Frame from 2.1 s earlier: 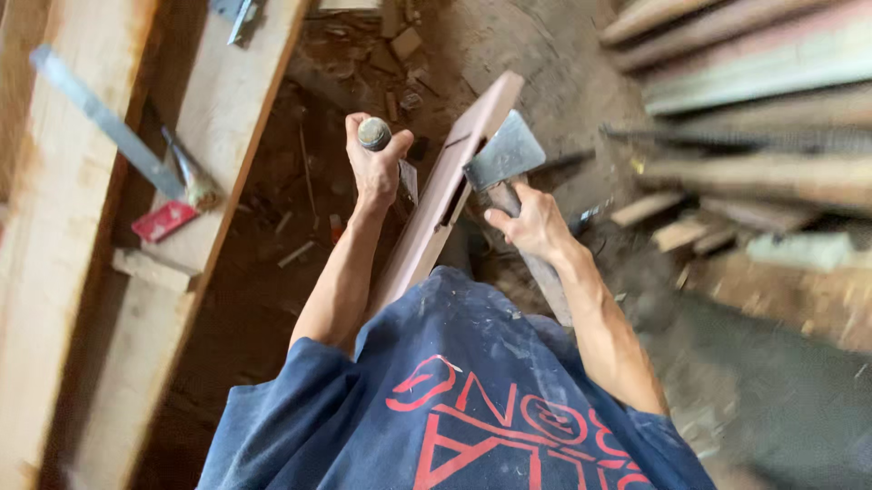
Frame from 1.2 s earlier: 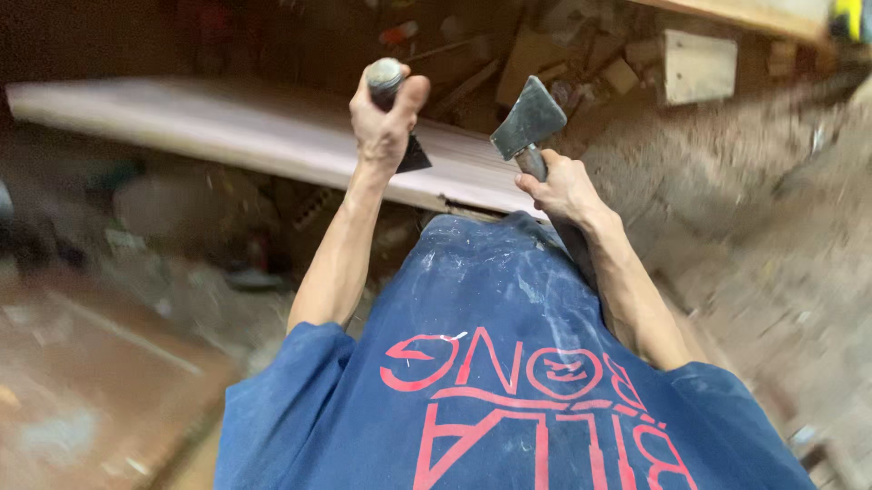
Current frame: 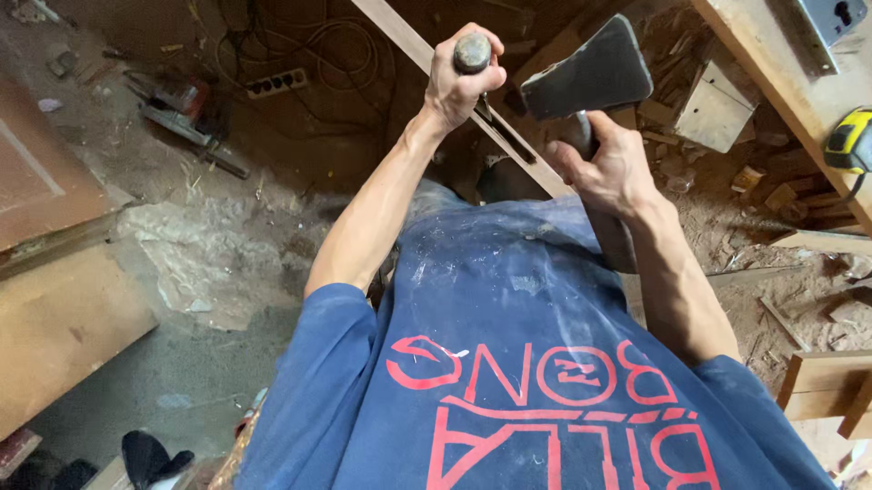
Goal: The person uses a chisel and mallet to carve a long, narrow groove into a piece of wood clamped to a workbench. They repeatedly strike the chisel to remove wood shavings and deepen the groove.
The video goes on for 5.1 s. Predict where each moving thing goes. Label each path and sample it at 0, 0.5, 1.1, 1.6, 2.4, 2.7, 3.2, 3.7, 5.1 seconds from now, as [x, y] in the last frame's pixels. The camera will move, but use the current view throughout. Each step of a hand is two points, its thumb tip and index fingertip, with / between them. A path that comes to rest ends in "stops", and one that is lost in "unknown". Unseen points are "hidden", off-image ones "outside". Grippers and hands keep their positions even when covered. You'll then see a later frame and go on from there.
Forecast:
wood-handled chisel: [473, 67] [484, 61] [488, 57] [492, 66] [492, 65] [485, 81] [510, 55] [488, 70] hidden
hatchet with wooden handle: [583, 103] [596, 101] [588, 87] [581, 80] [547, 54] [533, 65] [624, 67] [545, 60] [535, 98]
left hand: [499, 72]/[497, 57] [509, 71]/[505, 56] [521, 64]/[511, 53] [513, 71]/[499, 58] [517, 64]/[510, 64] [511, 83]/[507, 74] [525, 78]/[522, 63] [511, 81]/[498, 71] [516, 100]/[518, 75]
right hand: [553, 146]/[563, 128] [568, 142]/[581, 118] [566, 121]/[580, 100] [564, 115]/[575, 83] [541, 100]/[560, 68] [530, 104]/[555, 89] [602, 82]/[622, 53] [543, 103]/[561, 81] [532, 126]/[548, 106]

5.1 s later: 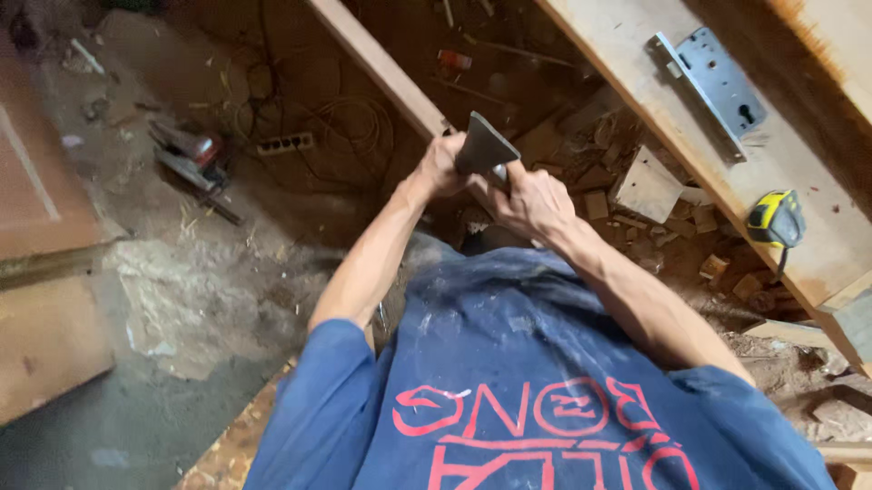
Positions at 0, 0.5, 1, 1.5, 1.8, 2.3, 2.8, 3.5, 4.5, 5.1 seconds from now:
wood-handled chisel: hidden [466, 122] [474, 130] [473, 133] [462, 133] [473, 136] [475, 140] [456, 147] [472, 137] [481, 146]
hatchet with wooden handle: [490, 158] [559, 159] [551, 159] [546, 154] [497, 148] [515, 129] [519, 135] [490, 140] [555, 153] [557, 166]
left hand: [477, 160]/[479, 140] [492, 132]/[486, 123] [492, 142]/[490, 135] [490, 147]/[487, 137] [479, 146]/[489, 129] [493, 137]/[483, 101] [488, 145]/[484, 133] [474, 149]/[468, 137] [500, 149]/[493, 142] [504, 159]/[497, 149]
right hand: [488, 181]/[503, 166] [544, 192]/[554, 172] [537, 193]/[554, 178] [531, 191]/[548, 169] [502, 179]/[521, 172] [510, 173]/[527, 160] [495, 165]/[512, 150] [490, 179]/[506, 160] [545, 189]/[559, 173] [543, 198]/[560, 177]

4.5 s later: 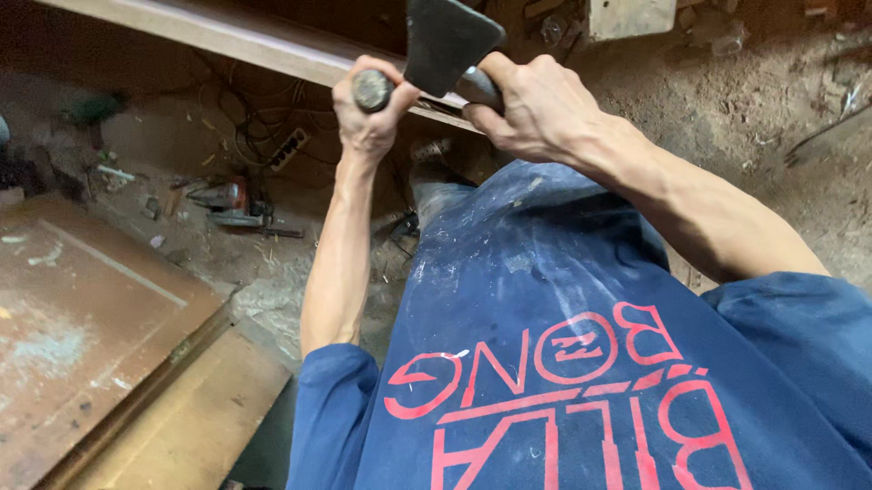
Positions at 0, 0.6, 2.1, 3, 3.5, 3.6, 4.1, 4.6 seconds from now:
wood-handled chisel: [375, 93] [394, 92] [406, 111] [388, 111] [395, 110] [394, 107] [411, 105] [414, 113]
hatchet with wooden handle: [461, 60] [472, 73] [422, 109] [448, 93] [496, 69] [494, 70] [485, 78] [449, 117]
left hand: [412, 85]/[401, 81] [427, 90]/[413, 83] [435, 106]/[422, 80] [418, 109]/[409, 99] [432, 106]/[418, 98] [431, 105]/[418, 98] [438, 102]/[427, 97] [441, 109]/[427, 92]
right hand: [472, 111]/[482, 78] [476, 121]/[486, 81] [439, 139]/[455, 110] [465, 134]/[473, 103] [498, 118]/[503, 72] [496, 121]/[503, 80] [491, 127]/[500, 84] [453, 146]/[477, 128]

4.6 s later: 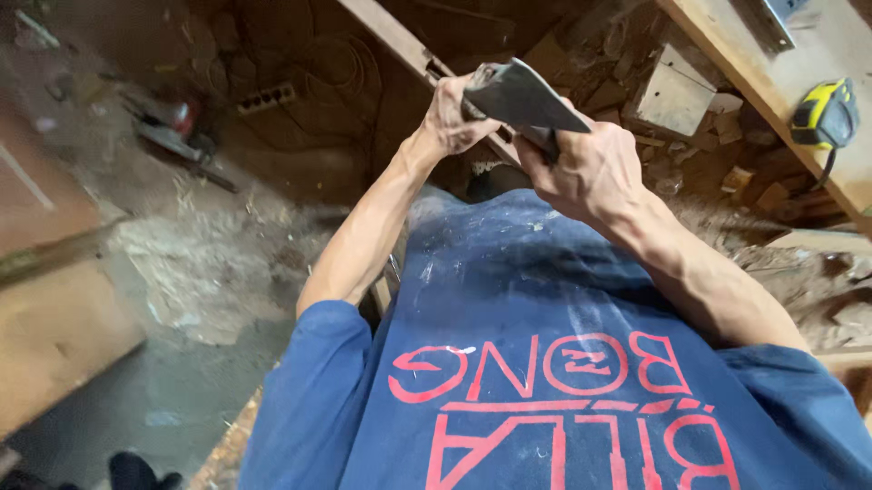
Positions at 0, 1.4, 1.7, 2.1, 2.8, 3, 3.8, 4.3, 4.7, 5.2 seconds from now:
wood-handled chisel: [473, 103] [491, 88] [497, 92] [499, 104] [492, 120] [498, 122] [445, 76] [510, 97] [513, 98] [502, 114]
hatchet with wooden handle: [530, 113] [582, 77] [584, 88] [581, 100] [537, 117] [550, 116] [551, 119] [595, 103] [598, 93] [564, 107]
left hand: [499, 111]/[494, 91] [514, 103]/[503, 92] [520, 103]/[509, 96] [522, 115]/[514, 102] [513, 123]/[519, 103] [517, 123]/[514, 103] [482, 79]/[475, 69] [549, 114]/[531, 104] [544, 118]/[525, 109] [526, 122]/[526, 92]
right hand: [523, 140]/[547, 135] [562, 126]/[574, 91] [571, 138]/[581, 119] [561, 151]/[575, 119] [540, 154]/[559, 156] [547, 152]/[567, 142] [548, 152]/[562, 137] [578, 139]/[597, 121] [581, 135]/[604, 118] [558, 142]/[576, 145]

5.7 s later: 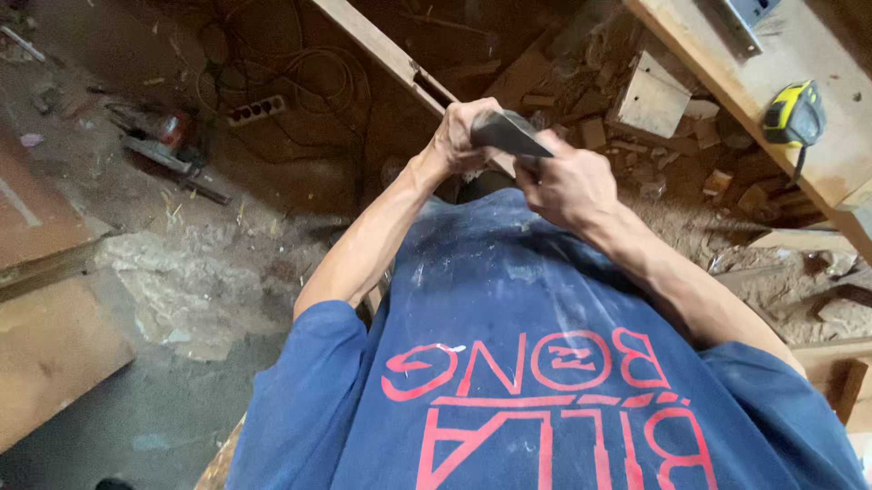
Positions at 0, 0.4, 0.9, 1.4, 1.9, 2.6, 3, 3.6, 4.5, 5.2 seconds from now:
wood-handled chisel: [478, 131] [477, 130] [470, 134] [457, 102] [459, 95] [449, 112] [450, 114] [429, 52] [432, 74] [438, 55]
hatchet with wooden handle: [515, 142] [517, 142] [506, 139] [542, 122] [552, 111] [484, 125] [485, 124] [531, 79] [478, 65] [517, 47]
left hand: [504, 139]/[504, 128] [499, 139]/[498, 128] [495, 140]/[495, 122] [482, 108]/[474, 104] [484, 107]/[476, 99] [471, 116]/[472, 111] [467, 116]/[470, 101] [456, 61]/[449, 51] [460, 83]/[455, 55] [460, 63]/[455, 40]
right hand: [526, 171]/[537, 161] [522, 162]/[536, 152] [512, 169]/[525, 149] [534, 154]/[553, 149] [536, 149]/[556, 126] [492, 144]/[511, 127] [493, 142]/[507, 123] [515, 122]/[521, 95] [479, 102]/[490, 70] [496, 94]/[508, 62]

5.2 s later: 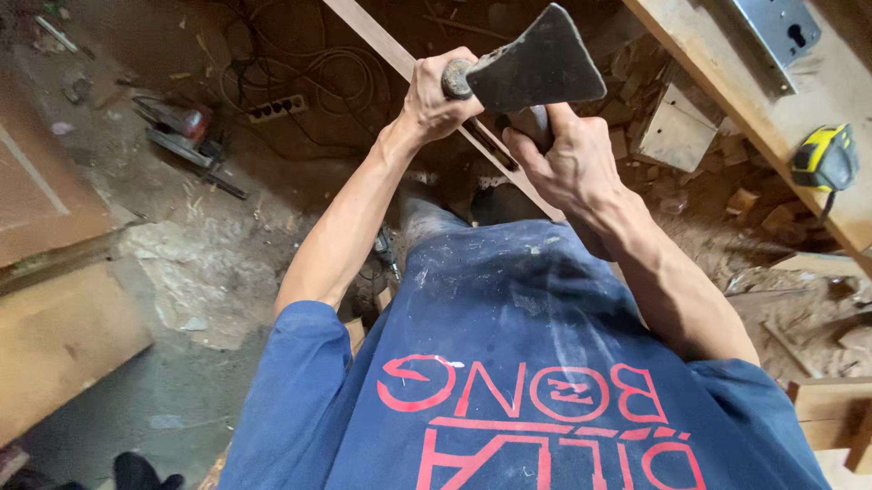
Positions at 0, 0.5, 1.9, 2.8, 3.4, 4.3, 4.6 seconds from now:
wood-handled chisel: [456, 83] [454, 91] [442, 109] [435, 115] [454, 66] [428, 92] [419, 103]
hatchet with wooden handle: [535, 87] [493, 102] [492, 113] [474, 126] [543, 91] [465, 77] [443, 91]
left hand: [478, 92]/[474, 69] [477, 110]/[480, 87] [465, 121]/[468, 95] [453, 107]/[449, 101] [487, 83]/[479, 73] [463, 96]/[457, 86] [457, 113]/[454, 98]
right hand: [512, 132]/[526, 101] [504, 137]/[525, 151] [488, 147]/[493, 142] [486, 155]/[506, 135] [530, 136]/[546, 98] [482, 115]/[507, 95] [462, 123]/[488, 105]

